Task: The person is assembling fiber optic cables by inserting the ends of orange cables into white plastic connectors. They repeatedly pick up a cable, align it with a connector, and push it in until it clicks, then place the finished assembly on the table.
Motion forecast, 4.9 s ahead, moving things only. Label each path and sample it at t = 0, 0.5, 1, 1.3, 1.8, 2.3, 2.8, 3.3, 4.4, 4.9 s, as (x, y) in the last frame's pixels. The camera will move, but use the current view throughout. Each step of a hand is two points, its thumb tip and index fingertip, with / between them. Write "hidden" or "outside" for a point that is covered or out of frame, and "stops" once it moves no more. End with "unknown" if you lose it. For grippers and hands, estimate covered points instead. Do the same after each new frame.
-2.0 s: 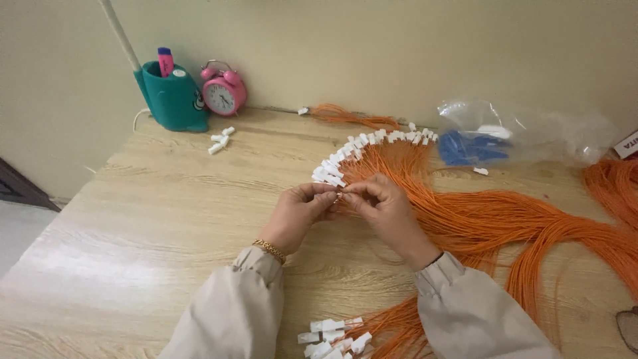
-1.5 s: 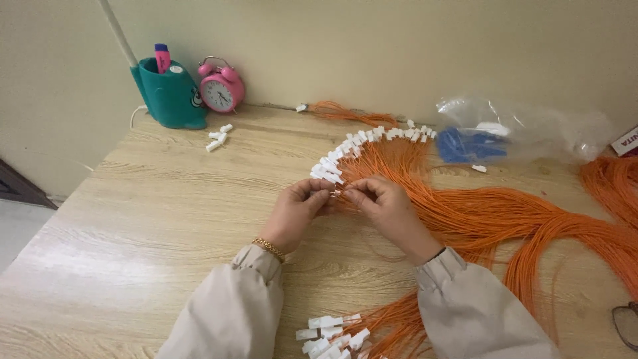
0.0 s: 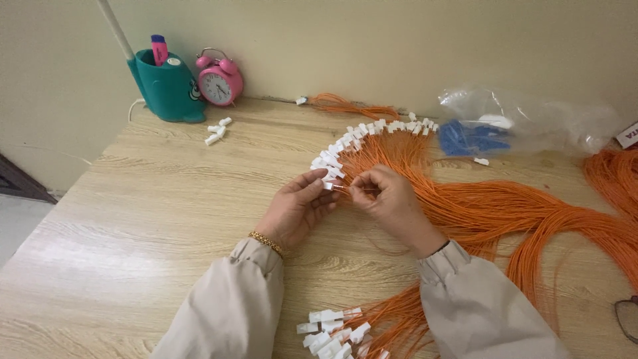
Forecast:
small bunch of orange cables with white connectors: (364, 326) (364, 326) (364, 326) (364, 326) (364, 326) (364, 326) (371, 336) (364, 330) (351, 294) (350, 261)
white plastic connector: (328, 185) (331, 187) (333, 187) (333, 187) (336, 189) (325, 189) (323, 202) stops
thin orange cable: hidden hidden hidden hidden hidden (365, 162) (361, 173) (355, 177) (354, 181) (340, 194)
left hand: (320, 182)/(327, 172) (323, 179)/(329, 175) (327, 183)/(331, 178) (328, 183)/(331, 176) (331, 184)/(334, 177) (320, 182)/(319, 174) (363, 353)/(355, 304) (323, 309)/(327, 295) outside/(408, 306) (343, 274)/(355, 250)
right hand: (348, 191)/(354, 190) (347, 193)/(352, 192) (346, 191)/(349, 189) (344, 192)/(346, 191) (343, 193)/(346, 192) (369, 161)/(361, 158) (357, 175)/(359, 181) (355, 179)/(356, 184) (352, 183)/(349, 184) (337, 198)/(340, 199)

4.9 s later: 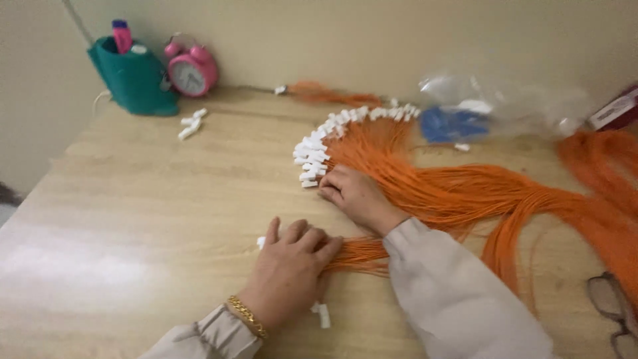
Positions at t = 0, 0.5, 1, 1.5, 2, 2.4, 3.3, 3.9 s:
small bunch of orange cables with white connectors: (334, 255) (316, 223) (314, 232) (321, 248) stops
large bunch of orange cables with white connectors: (394, 168) (391, 149) stops
white plastic connector: (309, 183) (312, 153) (311, 164) (311, 164) (311, 164) (311, 164) hidden hidden
white plastic connector: hidden hidden (300, 197) (302, 213) (313, 201) (320, 198) (301, 168) (312, 173)
thin orange cable: (322, 186) (326, 156) (332, 163) (326, 174) (321, 196) (326, 192) (327, 163) (319, 168)
left hand: (328, 268)/(339, 244) (315, 239)/(326, 204) (288, 199)/(296, 187) (299, 213)/(301, 206) (316, 218)/(311, 213) (318, 207)/(312, 206) (307, 176)/(309, 161) (314, 167)/(316, 168)
right hand: (320, 191)/(323, 192) (327, 158)/(327, 155) (335, 166)/(331, 162) (327, 179)/(323, 174) (319, 196)/(316, 194) (324, 196)/(325, 192) (333, 161)/(330, 163) (325, 174)/(321, 165)

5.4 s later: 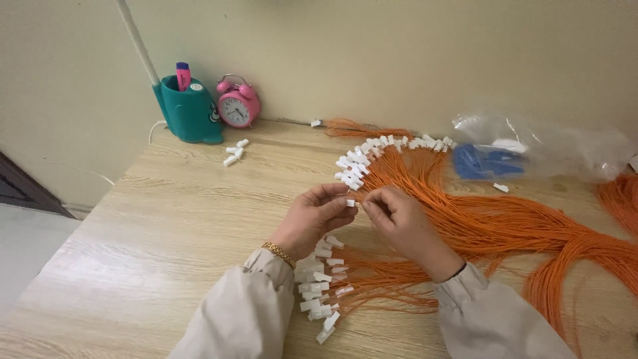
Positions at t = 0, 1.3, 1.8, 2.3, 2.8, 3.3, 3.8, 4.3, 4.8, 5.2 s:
white plastic connector: (350, 202) (338, 197) stops
white plastic connector: (336, 241) (336, 243) (351, 220) (349, 220) stops
thin orange cable: hidden hidden hidden hidden outside outside (492, 304) (393, 226) (354, 213) (356, 211)
left hand: (344, 203)/(347, 190) (336, 205)/(336, 184) (348, 211)/(353, 213) (345, 220)/(350, 214) (341, 216)/(347, 211) (338, 214)/(344, 208) (344, 216)/(349, 218) (345, 217)/(354, 210) (344, 211)/(350, 210) (344, 212)/(349, 210)
right hand: (368, 205)/(363, 206) (347, 251)/(353, 244) (356, 233)/(355, 230) (434, 223)/(433, 226) outside outside (504, 314)/(487, 298) (399, 229)/(393, 229) (354, 212)/(349, 215) (359, 215)/(354, 213)

